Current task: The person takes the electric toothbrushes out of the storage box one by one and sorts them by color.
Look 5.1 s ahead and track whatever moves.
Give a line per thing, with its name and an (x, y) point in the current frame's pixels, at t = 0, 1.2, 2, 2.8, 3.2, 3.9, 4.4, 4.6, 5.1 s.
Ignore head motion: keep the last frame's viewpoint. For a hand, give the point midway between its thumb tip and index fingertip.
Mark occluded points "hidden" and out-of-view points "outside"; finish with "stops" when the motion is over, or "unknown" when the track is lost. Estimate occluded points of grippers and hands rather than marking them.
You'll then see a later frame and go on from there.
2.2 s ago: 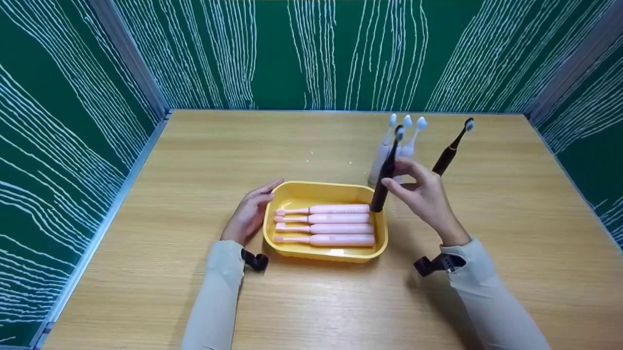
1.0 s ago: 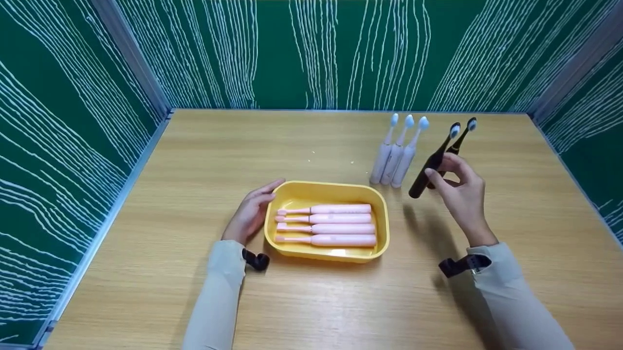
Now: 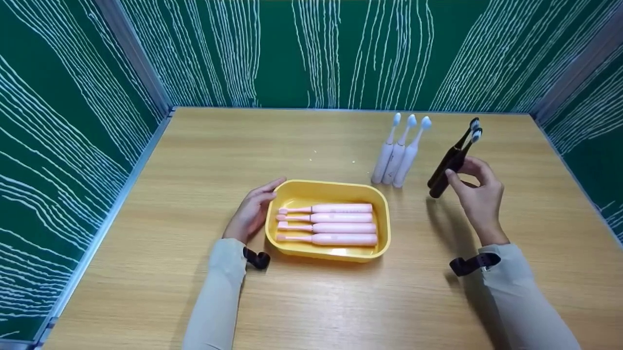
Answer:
right hand: (465, 163) (474, 164) (476, 161) (476, 160) (478, 160) (488, 159) (474, 157) (463, 158) (421, 167)

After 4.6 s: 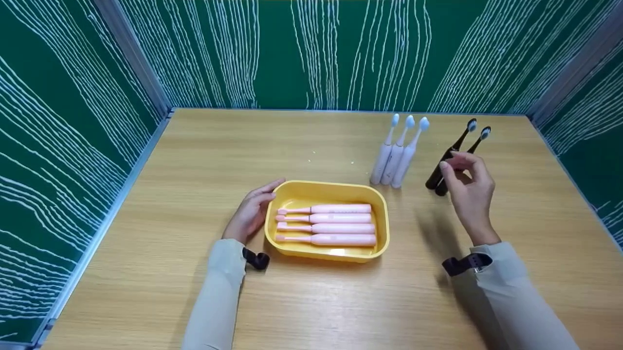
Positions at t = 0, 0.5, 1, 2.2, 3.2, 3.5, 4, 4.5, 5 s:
right hand: (460, 159) (419, 168) (385, 185) (352, 196) (346, 207) (346, 209) (351, 210) stops

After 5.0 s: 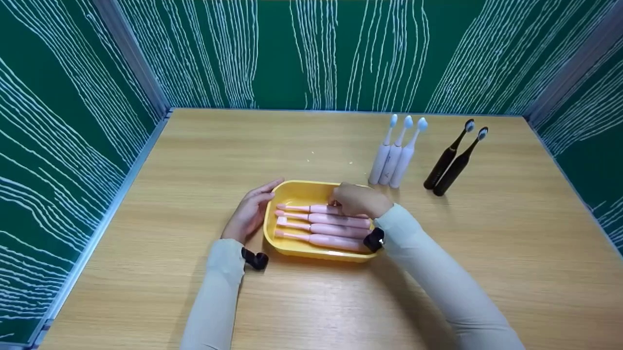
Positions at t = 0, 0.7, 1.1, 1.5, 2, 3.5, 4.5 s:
pink electric toothbrush: (324, 209) (324, 209) (324, 209) (326, 206) (329, 203) (363, 190) (405, 174)
right hand: (351, 208) (350, 208) (346, 209) (348, 208) (351, 203) (388, 195) (425, 185)

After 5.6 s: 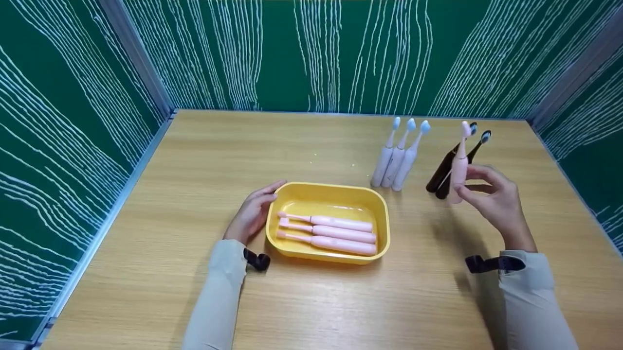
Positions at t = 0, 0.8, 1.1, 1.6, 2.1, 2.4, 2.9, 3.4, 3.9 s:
pink electric toothbrush: (460, 163) (497, 159) (504, 162) (508, 168) (505, 172) stops
right hand: (471, 176) (500, 169) (504, 171) (511, 175) (509, 178) (508, 178) (508, 179) (509, 179) (524, 172)

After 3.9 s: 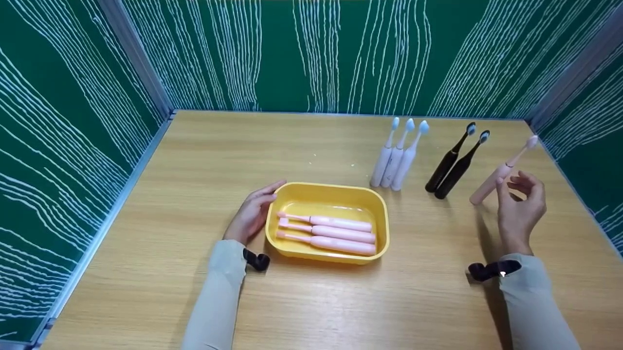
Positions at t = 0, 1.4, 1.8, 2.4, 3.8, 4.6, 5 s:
right hand: (523, 172) (427, 173) (396, 175) (364, 183) (344, 214) (346, 221) (346, 221)

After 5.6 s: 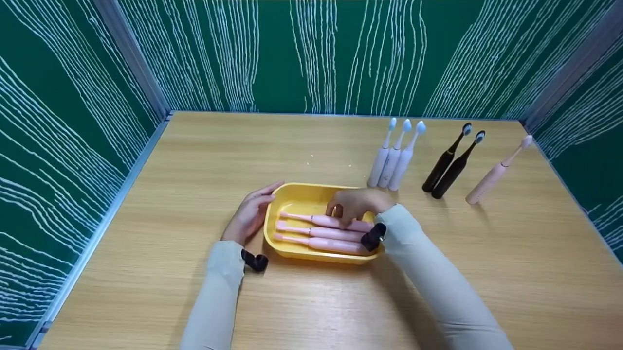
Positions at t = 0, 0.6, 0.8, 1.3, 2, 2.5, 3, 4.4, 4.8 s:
pink electric toothbrush: (327, 222) (329, 218) (330, 216) (330, 210) (335, 202) (343, 195) (358, 187) (408, 174) (425, 172)
right hand: (347, 221) (349, 218) (349, 217) (349, 213) (354, 205) (364, 199) (380, 191) (425, 182) (440, 182)

